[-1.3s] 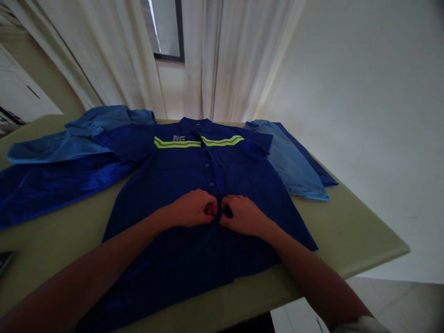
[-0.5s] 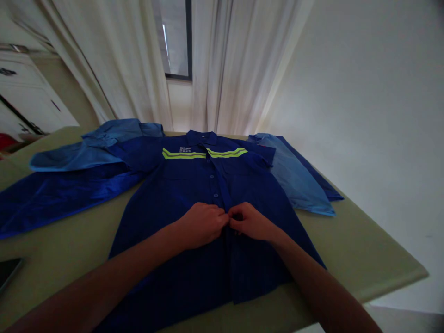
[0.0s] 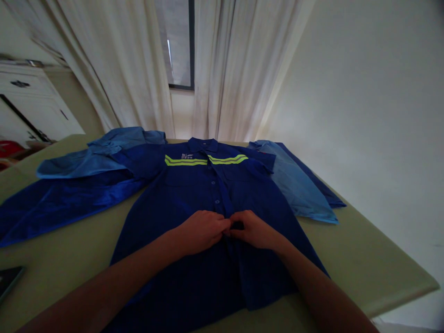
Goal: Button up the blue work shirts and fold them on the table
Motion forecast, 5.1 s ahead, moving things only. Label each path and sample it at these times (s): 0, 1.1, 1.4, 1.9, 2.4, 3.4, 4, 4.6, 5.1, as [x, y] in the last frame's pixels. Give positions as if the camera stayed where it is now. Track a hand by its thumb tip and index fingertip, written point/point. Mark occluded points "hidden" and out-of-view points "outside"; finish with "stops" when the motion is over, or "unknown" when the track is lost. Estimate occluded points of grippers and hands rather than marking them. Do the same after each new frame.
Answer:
dark blue work shirt with yellow reflective stripes: [216, 215] [216, 214] [216, 215] [216, 214] [215, 213] [215, 216] [216, 217] [218, 218] [216, 230]
left hand: [221, 233]/[224, 235] [219, 236]/[215, 240] [223, 235]/[216, 238] [220, 238]/[217, 234] [223, 233]/[218, 230] [217, 226]/[214, 232] [222, 223]/[226, 203] [228, 242]/[229, 207] [233, 257]/[234, 216]
right hand: [227, 234]/[226, 234] [229, 237]/[226, 236] [226, 237]/[225, 235] [225, 233]/[223, 232] [224, 228]/[224, 228] [221, 245]/[221, 230] [224, 248]/[228, 238] [227, 253]/[231, 240] [256, 192]/[256, 186]

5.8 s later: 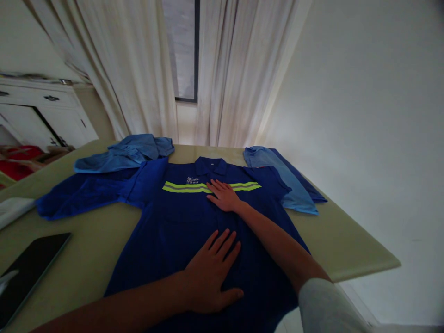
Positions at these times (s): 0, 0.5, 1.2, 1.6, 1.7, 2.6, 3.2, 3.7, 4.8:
left hand: [241, 295]/[243, 244] [220, 201]/[220, 202] [205, 162]/[201, 161] [194, 190]/[206, 191] [191, 185]/[202, 184] [145, 177]/[130, 173] [125, 179]/[127, 184] [175, 196]/[178, 188] [175, 170]/[167, 176]
right hand: [208, 194]/[208, 182] [208, 193]/[210, 182] [221, 183]/[221, 173] [238, 180]/[237, 174] [241, 179]/[239, 177] [211, 192]/[207, 179] [203, 200]/[201, 189] [204, 199]/[201, 189] [206, 187]/[206, 188]

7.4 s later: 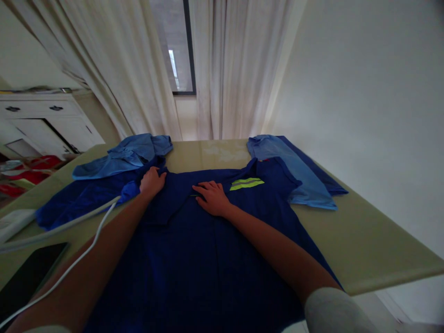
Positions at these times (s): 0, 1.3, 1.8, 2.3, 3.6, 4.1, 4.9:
dark blue work shirt with yellow reflective stripes: [211, 237] [214, 233] stops
left hand: [165, 173]/[159, 168] [197, 181]/[195, 172] [244, 179]/[248, 176] [245, 182]/[252, 177] [246, 184]/[252, 176] [255, 189]/[256, 180] [238, 171]/[241, 168]
right hand: [197, 198]/[192, 187] [289, 172]/[289, 172] [294, 169]/[292, 172] [294, 172]/[296, 172] [297, 169]/[299, 170] [289, 172]/[293, 159] [251, 183]/[247, 179]

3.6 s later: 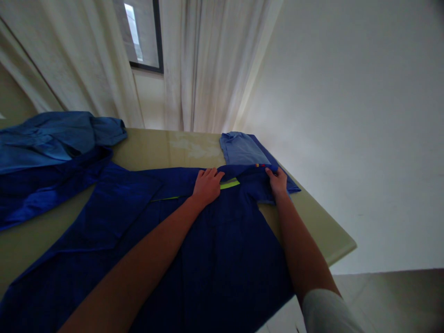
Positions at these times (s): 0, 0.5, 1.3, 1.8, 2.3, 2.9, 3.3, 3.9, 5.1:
dark blue work shirt with yellow reflective stripes: [182, 239] [182, 238] [181, 239] [182, 242] [179, 256] [177, 270] [173, 290] [166, 225] [170, 296]
left hand: [218, 183]/[223, 175] [226, 188]/[227, 178] [210, 169]/[213, 166] [208, 177]/[208, 167] [171, 264]/[177, 231] outside outside outside [25, 271]/[31, 253]
right hand: [265, 168]/[267, 169] [260, 173]/[263, 159] [223, 183]/[220, 178] [212, 189]/[214, 174] [217, 187]/[218, 175] [293, 304]/[295, 284] outside/[270, 320] [282, 177]/[264, 174] [249, 221]/[246, 210]

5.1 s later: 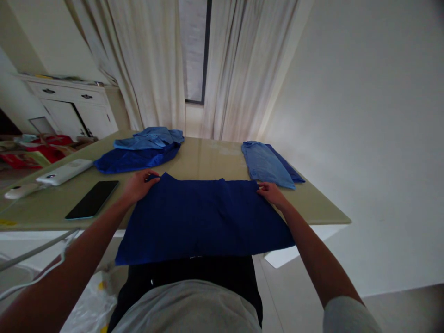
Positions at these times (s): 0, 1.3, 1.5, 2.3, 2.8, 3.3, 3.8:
dark blue work shirt with yellow reflective stripes: [208, 216] [208, 212] [209, 211] [213, 207] [269, 207] [267, 158] [267, 160]
left hand: [160, 178]/[158, 176] [172, 179]/[172, 179] [174, 178]/[175, 177] [199, 169]/[196, 170] [234, 183]/[233, 185] [245, 175]/[247, 176] [171, 155]/[166, 154]
right hand: [258, 190]/[257, 185] [257, 184]/[257, 183] [256, 183]/[257, 183] [249, 202]/[249, 198] [293, 175]/[295, 175] [236, 163]/[234, 161] [233, 169]/[232, 165]

